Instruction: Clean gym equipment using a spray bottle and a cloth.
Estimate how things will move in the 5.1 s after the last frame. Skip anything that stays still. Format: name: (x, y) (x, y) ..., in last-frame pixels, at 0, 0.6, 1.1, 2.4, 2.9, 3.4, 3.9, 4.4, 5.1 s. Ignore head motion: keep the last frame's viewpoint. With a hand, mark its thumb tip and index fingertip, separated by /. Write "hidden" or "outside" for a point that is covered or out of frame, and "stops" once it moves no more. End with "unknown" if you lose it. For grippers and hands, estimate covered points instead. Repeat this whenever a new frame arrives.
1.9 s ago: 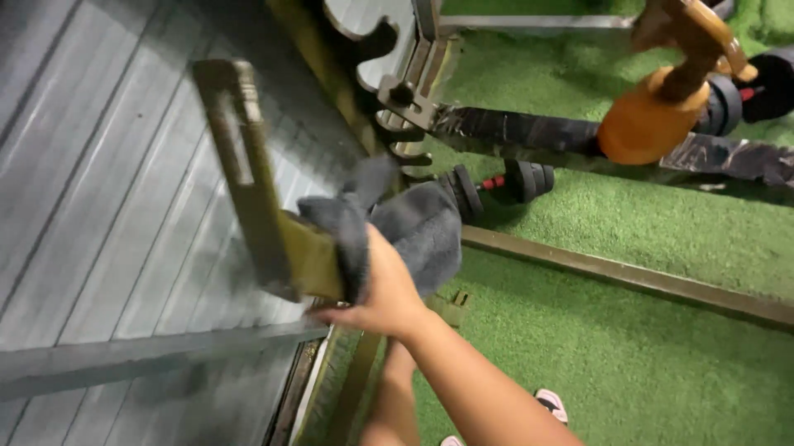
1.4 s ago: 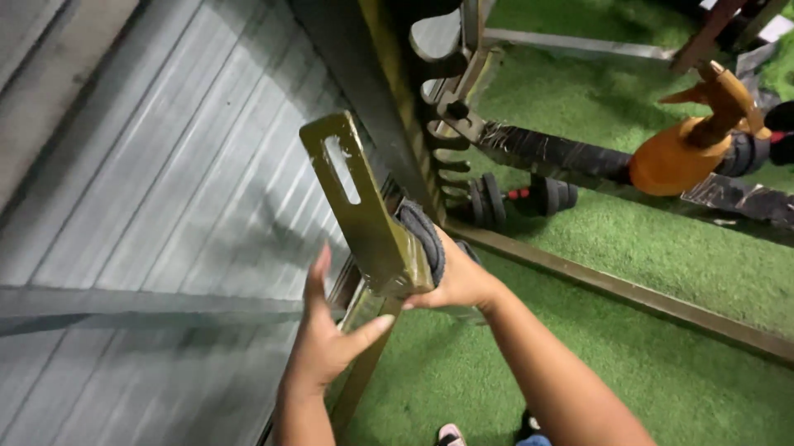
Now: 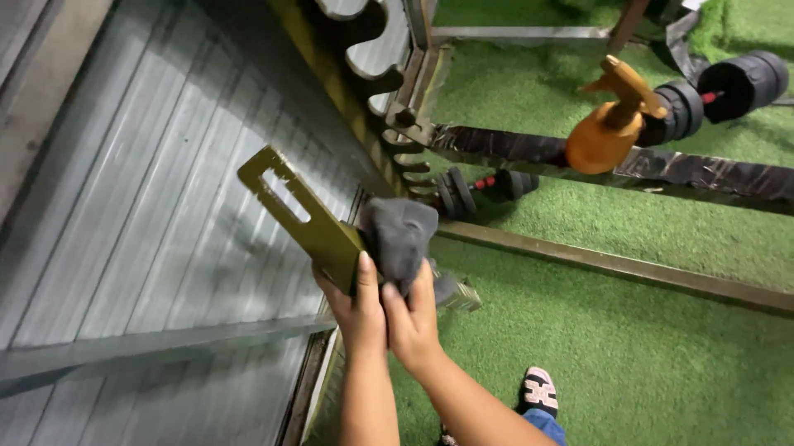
olive metal safety bar with black padding: (347, 254) (387, 266) (388, 263) (376, 263) (391, 271) (398, 298) (405, 287) (395, 270) (385, 279)
dark gray cloth: (399, 235) (426, 247) (413, 250) (393, 241) (419, 263) (427, 277) (458, 285) (483, 273) (412, 240)
left hand: (364, 260)/(325, 245) (414, 265)/(344, 265) (388, 278)/(357, 245) (420, 282)/(387, 240) (385, 294)/(329, 246) (439, 318)/(389, 282) (393, 298)/(327, 276) (371, 281)/(332, 268) (436, 279)/(417, 256)
right hand: (391, 289)/(403, 254) (409, 282)/(429, 242) (409, 295)/(403, 229) (396, 235)/(395, 216) (409, 300)/(420, 248) (434, 319)/(425, 267) (454, 309)/(454, 264) (479, 295)/(484, 259) (424, 252)/(406, 222)

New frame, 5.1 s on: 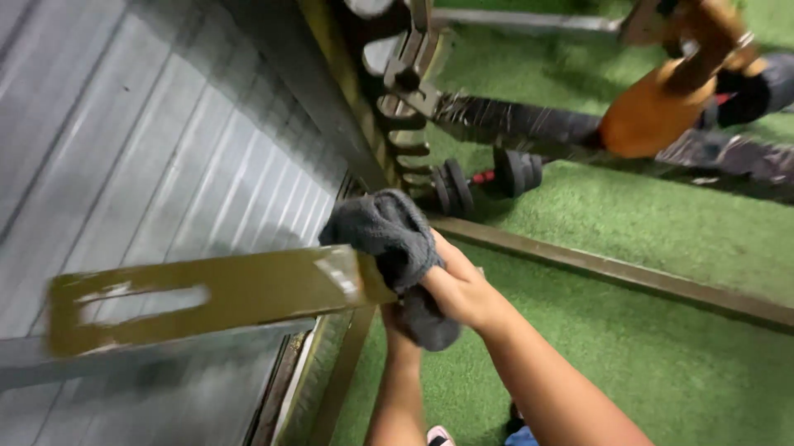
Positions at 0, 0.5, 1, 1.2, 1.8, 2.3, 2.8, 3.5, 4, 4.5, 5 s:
olive metal safety bar with black padding: (366, 279) (410, 236) (564, 246) (572, 252) (587, 270) (601, 275) (609, 284) (582, 263) (607, 250) (615, 240) (639, 240)
dark gray cloth: (397, 248) (460, 214) (667, 219) (660, 237) (644, 264) (689, 277) (737, 299) (736, 332) (743, 341) (750, 326) (760, 307)
left hand: (421, 282)/(403, 256) (436, 261)/(451, 224) (536, 264)/(526, 240) (551, 266)/(547, 245) (565, 278)/(570, 259) (488, 262)/(489, 285) (488, 257)/(511, 254) (472, 220)/(484, 227) (510, 191)/(509, 196) (504, 181)/(517, 184) (496, 181)/(513, 184)
right hand: (409, 263)/(392, 227) (412, 294)/(458, 184) (600, 261)/(639, 206) (610, 261)/(669, 227) (628, 273)/(667, 264) (714, 271)/(731, 252) (783, 294)/(776, 274) outside outside outside outside

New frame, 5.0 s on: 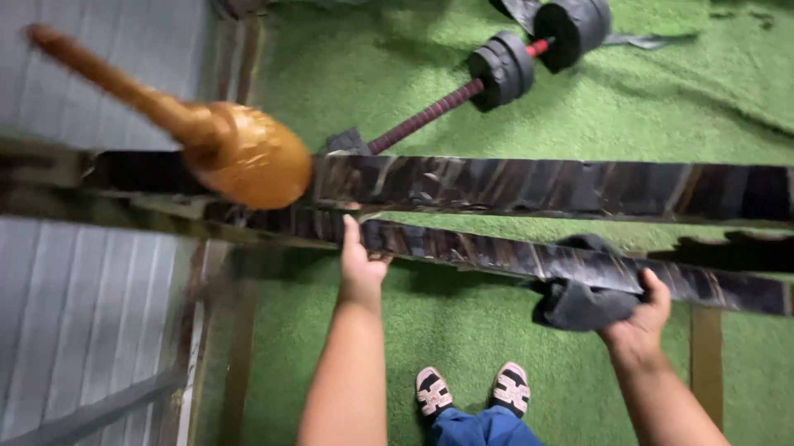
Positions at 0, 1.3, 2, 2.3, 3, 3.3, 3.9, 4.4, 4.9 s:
olive metal safety bar with black padding: (478, 251) (499, 242) (484, 235) (482, 205) stops
dark gray cloth: (586, 291) (592, 260) (583, 263) (587, 270) (517, 223) (359, 191) (409, 210) (438, 226) (296, 211)
left hand: (344, 219)/(365, 215) (338, 216)/(350, 202) (353, 214)/(360, 211) (382, 216)/(332, 213) (340, 274)/(316, 243) (323, 280)/(294, 251) (324, 276)/(302, 246) (327, 269)/(317, 240) (281, 273)/(269, 240)
right hand: (645, 267)/(621, 252) (662, 209)/(634, 199) (646, 215)/(617, 208) (622, 236)/(607, 233) (512, 246)/(515, 204) (362, 211)/(353, 172) (417, 217)/(417, 191) (452, 253)/(447, 215) (291, 233)/(283, 195)

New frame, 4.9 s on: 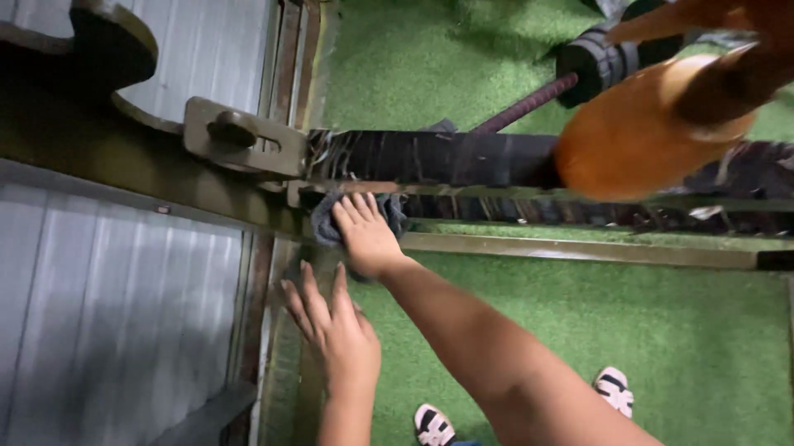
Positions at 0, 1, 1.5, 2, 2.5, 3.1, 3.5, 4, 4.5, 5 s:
dark gray cloth: (354, 221) (717, 219) (725, 220) (707, 222) (687, 210) (729, 205) (612, 209) (384, 173) (591, 186) (721, 180)
left hand: (354, 306)/(340, 266) (561, 264)/(556, 208) (576, 259)/(568, 207) (564, 244)/(564, 200) (560, 249)/(559, 211) (562, 252)/(561, 204) (518, 257)/(512, 221) (432, 282)/(412, 245) (495, 255)/(482, 215) (534, 231)/(530, 190)
right hand: (349, 247)/(338, 203) (751, 221)/(770, 203) (690, 250)/(698, 242) (763, 207)/(770, 196) (635, 226)/(634, 205) (748, 169)/(755, 163) (554, 208)/(554, 190) (398, 202)/(368, 171) (609, 192)/(601, 175) (702, 217)/(709, 190)

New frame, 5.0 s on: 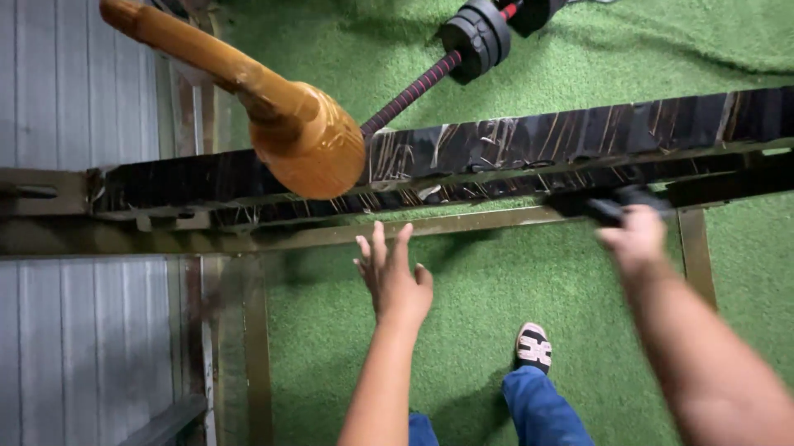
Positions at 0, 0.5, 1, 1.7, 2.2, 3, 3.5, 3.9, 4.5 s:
dark gray cloth: (610, 202) (397, 217) (429, 242) (422, 300) (338, 375) outside (283, 314) (579, 62) (370, 124)
orange spray bottle: (301, 130) (301, 130) (301, 130) (301, 130) (301, 130) (301, 130) (301, 130) (301, 130) (322, 160)
left hand: (419, 273)/(407, 230) (394, 282)/(381, 242) (401, 276)/(383, 238) (348, 286)/(336, 281) (154, 388)/(143, 383) outside outside (59, 194)/(61, 208) (370, 191)/(284, 139)
right hand: (598, 241)/(601, 213) (448, 247)/(446, 234) (456, 232)/(447, 227) (488, 259)/(474, 250) (483, 235)/(493, 213) unknown

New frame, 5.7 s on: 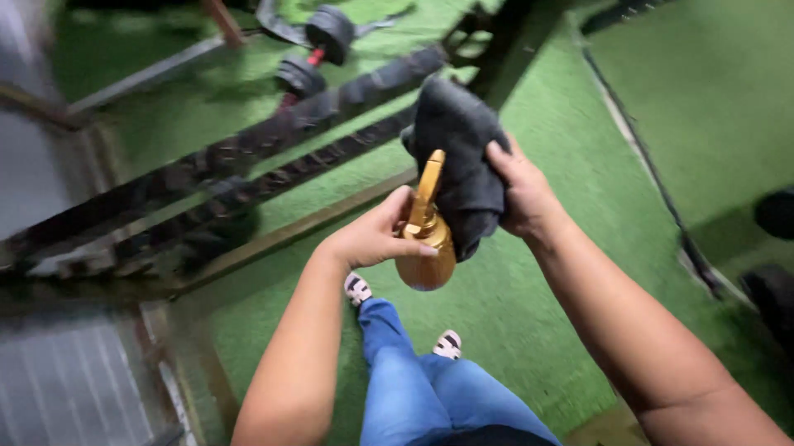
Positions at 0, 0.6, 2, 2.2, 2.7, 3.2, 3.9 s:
dark gray cloth: (459, 161) (519, 162) outside outside outside outside outside
orange spray bottle: (424, 242) (495, 236) outside outside outside outside outside
left hand: (432, 252)/(428, 207) (500, 234)/(495, 204) (602, 24)/outside outside outside outside outside
right hand: (485, 146)/(467, 124) (523, 169)/(529, 135) outside outside outside outside outside

